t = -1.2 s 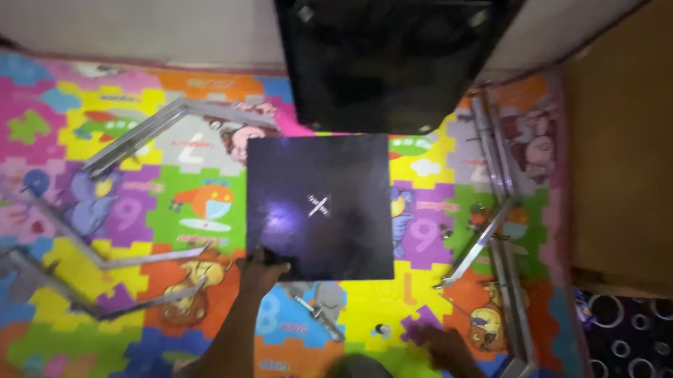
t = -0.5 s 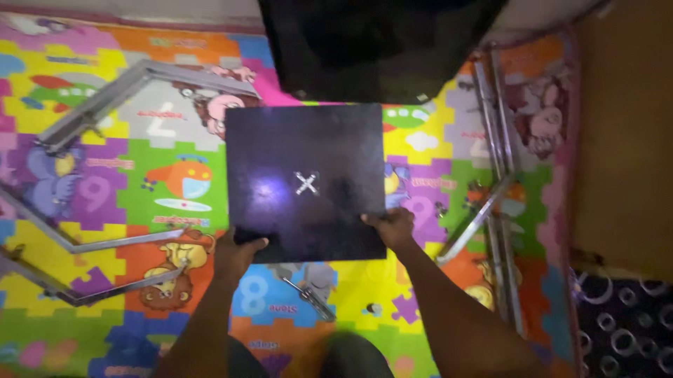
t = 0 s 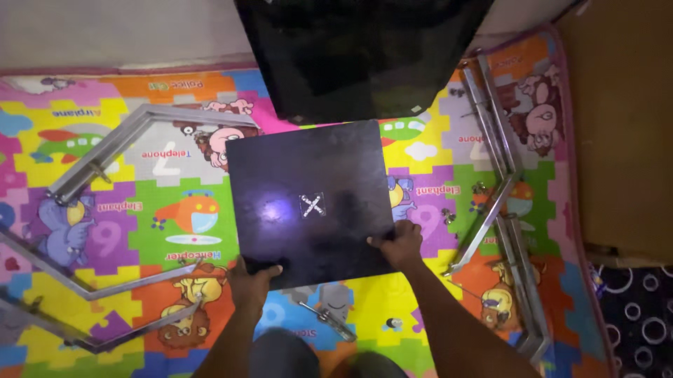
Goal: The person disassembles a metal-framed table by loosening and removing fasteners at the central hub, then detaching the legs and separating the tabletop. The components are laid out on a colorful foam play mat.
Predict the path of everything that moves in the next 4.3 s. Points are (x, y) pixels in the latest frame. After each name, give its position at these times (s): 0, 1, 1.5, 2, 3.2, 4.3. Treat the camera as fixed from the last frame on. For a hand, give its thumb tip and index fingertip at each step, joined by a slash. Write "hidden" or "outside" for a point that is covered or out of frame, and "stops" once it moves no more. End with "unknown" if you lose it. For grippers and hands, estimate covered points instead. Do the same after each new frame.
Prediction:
black square tabletop panel: (312, 205) (344, 169) (340, 148) (329, 130) (328, 124) (350, 50)
left hand: (279, 270)/(245, 251) (212, 182)/(211, 189) (201, 161)/(207, 156) (183, 139)/(193, 140) (184, 133)/(208, 117) outside
right hand: (371, 243)/(393, 229) (425, 167)/(433, 163) (436, 117)/(438, 126) (353, 135)/(381, 119) (439, 122)/(440, 114) outside

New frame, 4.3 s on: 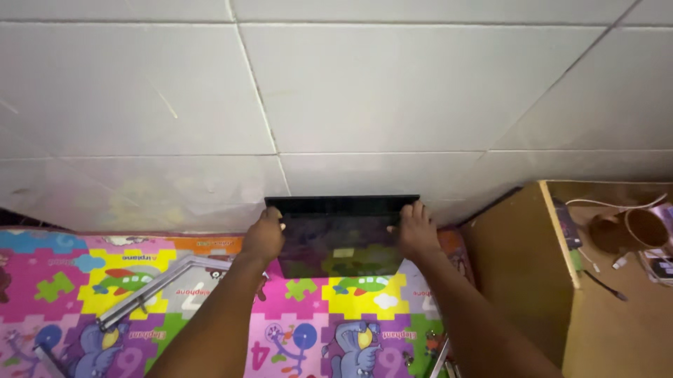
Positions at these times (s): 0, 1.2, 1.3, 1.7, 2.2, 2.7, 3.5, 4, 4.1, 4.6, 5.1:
bent chrome table leg: (50, 363) (50, 363) (50, 363) (50, 363) (50, 363) (50, 363) (50, 363) (50, 363) (50, 363) outside outside
left hand: (281, 225)/(276, 215) (253, 326)/(249, 321) (245, 315)/(242, 315) (228, 304)/(229, 308) (227, 344)/(226, 349) outside outside outside outside outside outside
right hand: (389, 229)/(405, 210) (398, 245)/(410, 229) (381, 288)/(390, 274) (373, 338)/(372, 331) (357, 301)/(356, 301) (263, 352)/(267, 356) outside outside outside outside outside

